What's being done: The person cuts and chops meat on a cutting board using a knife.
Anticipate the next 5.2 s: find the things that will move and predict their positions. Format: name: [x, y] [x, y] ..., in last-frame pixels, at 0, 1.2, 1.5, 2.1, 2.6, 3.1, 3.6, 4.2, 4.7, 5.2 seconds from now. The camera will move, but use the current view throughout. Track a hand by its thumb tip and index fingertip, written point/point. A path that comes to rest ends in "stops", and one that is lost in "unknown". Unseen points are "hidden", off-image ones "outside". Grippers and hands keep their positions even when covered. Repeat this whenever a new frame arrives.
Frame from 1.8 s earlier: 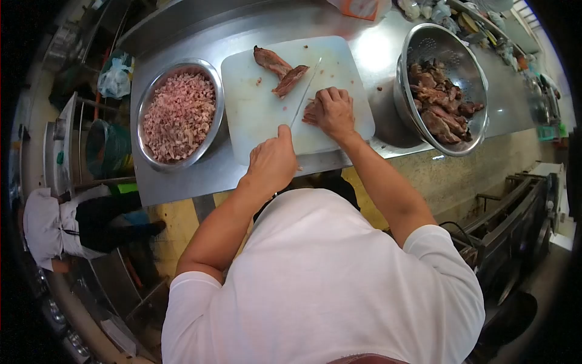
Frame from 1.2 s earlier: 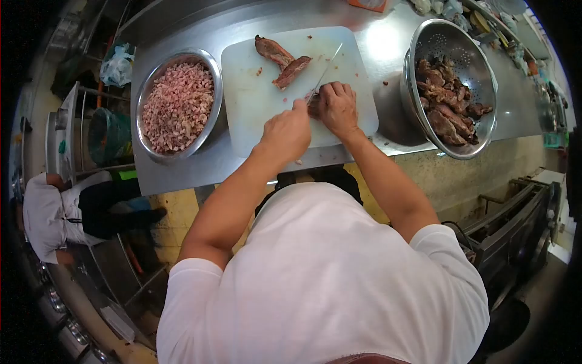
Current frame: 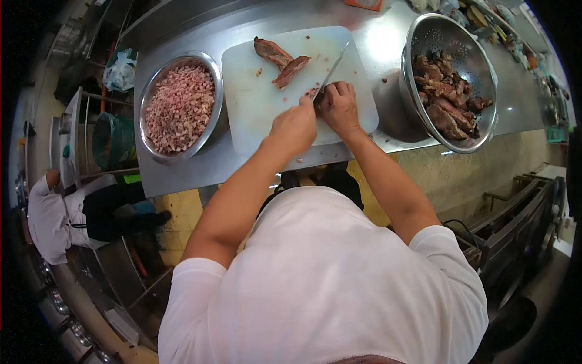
steel cleaver with wooden handle: [325, 83] [324, 95] [324, 95] [313, 86] [316, 87] [332, 84] [327, 95] [333, 89] [335, 85] [329, 90]
bunch of cooked meat pieces: [319, 100] [321, 104] [323, 103] [331, 110] [322, 100] [318, 92] [319, 94] [321, 91] [320, 93] [317, 94]
left hand: [301, 126]/[298, 118] [299, 139]/[298, 128] [301, 140]/[298, 129] [297, 109]/[291, 104] [299, 120]/[293, 116] [304, 121]/[305, 111] [294, 134]/[297, 124] [302, 123]/[303, 113] [306, 114]/[307, 104] [306, 118]/[302, 112]
right hand: [325, 97]/[326, 90] [335, 99]/[334, 90] [334, 99]/[334, 90] [334, 114]/[335, 87] [328, 107]/[334, 85] [329, 106]/[330, 100] [330, 106]/[332, 99] [329, 107]/[331, 101] [337, 111]/[337, 103] [338, 108]/[339, 100]

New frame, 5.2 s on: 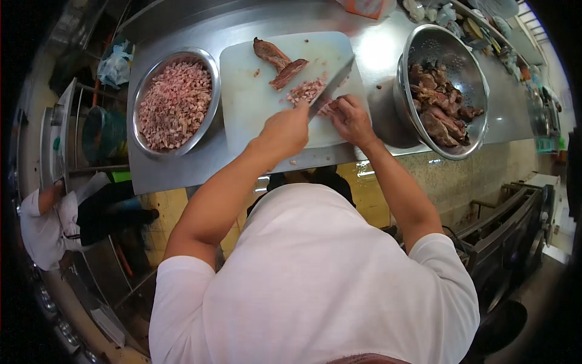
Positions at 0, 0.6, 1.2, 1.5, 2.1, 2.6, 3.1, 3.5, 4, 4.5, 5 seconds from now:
steel cleaver with wooden handle: [326, 94] [319, 99] [329, 108] [335, 100] [340, 96] [340, 104] [341, 106] [338, 113] [349, 101] [341, 104] [348, 108]
bunch of cooked meat pieces: [316, 96] [334, 109] [317, 98] [318, 97] [317, 96] [319, 99] stops
left hand: [302, 120]/[298, 114] [302, 122]/[296, 121] [293, 148]/[294, 140] [302, 134]/[304, 123] [308, 128]/[310, 116] [306, 136]/[306, 128] [307, 138]/[306, 129] [306, 143]/[307, 134] [317, 127]/[317, 118] [312, 125]/[313, 117] [311, 137]/[312, 128]
right hand: [333, 112]/[335, 104] [346, 76]/[348, 73] [336, 114]/[338, 107] [335, 114]/[335, 108] [334, 114]/[335, 108] [336, 115]/[337, 110] [340, 118]/[340, 110] [340, 119]/[340, 114] [338, 120]/[340, 116] [342, 120]/[346, 113] [345, 122]/[345, 116]

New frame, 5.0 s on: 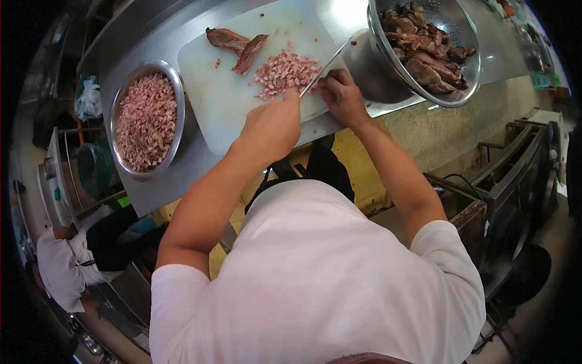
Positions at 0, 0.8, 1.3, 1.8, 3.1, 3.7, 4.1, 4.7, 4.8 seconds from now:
steel cleaver with wooden handle: [319, 74] [323, 74] [261, 81] [271, 98] [105, 145] [208, 144] [207, 145] [195, 132] [198, 127]
reddish-brown strip of cooked meat: [249, 55] [249, 55] [249, 55] [249, 55] [255, 62] [272, 72] stops
left hand: [285, 116]/[285, 106] [296, 105]/[291, 100] [238, 124]/[232, 123] [277, 116]/[276, 119] [120, 171]/[126, 172] [208, 158]/[207, 162] [211, 166]/[209, 164] [198, 164]/[194, 167] [199, 162]/[196, 162]
right hand: [322, 89]/[321, 83] [330, 90]/[328, 83] [275, 99]/[292, 40] [267, 76]/[275, 54] [271, 62]/[264, 51] [164, 132]/[158, 131] [160, 141]/[155, 141] [246, 99]/[247, 97] [247, 101]/[248, 96]

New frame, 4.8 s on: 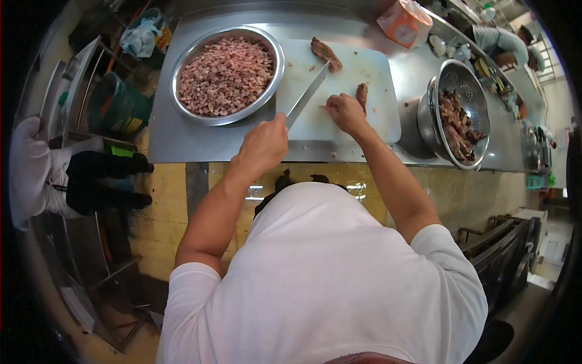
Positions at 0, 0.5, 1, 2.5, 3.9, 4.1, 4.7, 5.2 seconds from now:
steel cleaver with wooden handle: [303, 100] [317, 112] [319, 112] [290, 97] [356, 105] [357, 106] [362, 95] [355, 96]
reddish-brown strip of cooked meat: [362, 96] [362, 96] [362, 96] [356, 108] [365, 107] [366, 107] [359, 107] [349, 99]
left hand: [285, 128]/[278, 128] [294, 138]/[287, 138] [296, 142]/[287, 141] [274, 126]/[273, 125] [337, 127]/[326, 125] [339, 126]/[329, 126] [341, 116]/[334, 112] [328, 123]/[323, 119]
right hand: [327, 108]/[329, 105] [331, 107]/[330, 104] [332, 107]/[333, 107] [365, 106]/[360, 93] [365, 103]/[368, 98] [365, 103]/[368, 98] [361, 103]/[364, 97] [361, 99]/[361, 93]

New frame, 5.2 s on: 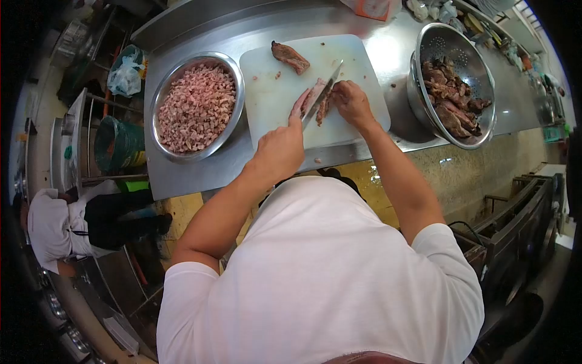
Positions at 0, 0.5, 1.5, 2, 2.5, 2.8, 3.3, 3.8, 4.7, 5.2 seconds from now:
steel cleaver with wooden handle: [318, 100] [324, 100] [286, 97] [339, 114] [343, 113] [331, 105] [258, 82] [325, 119] [342, 113] [285, 99]
reddish-brown strip of cooked meat: [318, 102] [318, 101] [325, 106] [331, 107] [332, 106] [346, 109] [313, 108] [343, 99] [334, 102] [331, 104]
left hand: [295, 138]/[290, 134] [303, 140]/[301, 121] [277, 124]/[272, 126] [309, 142]/[304, 137] [310, 139]/[310, 134] [309, 121]/[304, 118] [251, 110]/[250, 112] [311, 136]/[303, 138] [312, 140]/[310, 135] [274, 121]/[269, 124]
right hand: [336, 96]/[335, 89] [339, 96]/[339, 93] [341, 94]/[337, 92] [353, 116]/[351, 109] [355, 115]/[355, 110] [351, 113]/[350, 108] [310, 107]/[302, 103] [351, 100]/[347, 94] [353, 115]/[353, 108] [344, 122]/[337, 93]

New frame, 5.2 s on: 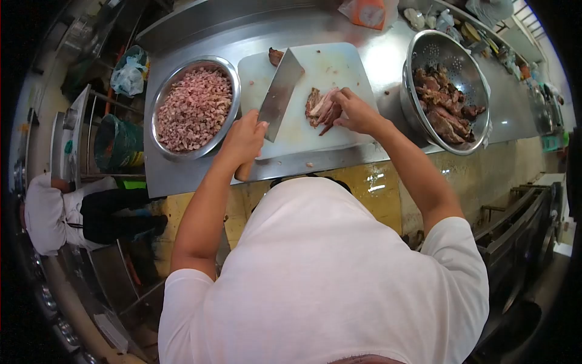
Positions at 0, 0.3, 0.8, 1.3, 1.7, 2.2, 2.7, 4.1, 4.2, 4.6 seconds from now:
steel cleaver with wooden handle: [277, 102] [266, 106] [292, 103] [313, 101] [323, 91] [323, 92] [327, 94] [334, 89] [328, 95] [328, 108]
left hand: [266, 123]/[261, 126] [257, 133]/[252, 129] [273, 140]/[272, 135] [287, 141]/[287, 135] [298, 124]/[297, 119] [296, 122]/[294, 118] [300, 127]/[301, 119] [304, 116]/[306, 108] [297, 129]/[299, 121] [299, 133]/[300, 127]
right hand: [336, 127]/[330, 99] [325, 132]/[308, 99] [320, 116]/[331, 95] [324, 100]/[324, 95] [324, 103]/[325, 98] [326, 103]/[328, 99] [326, 118]/[323, 105] [330, 119]/[330, 108] stops

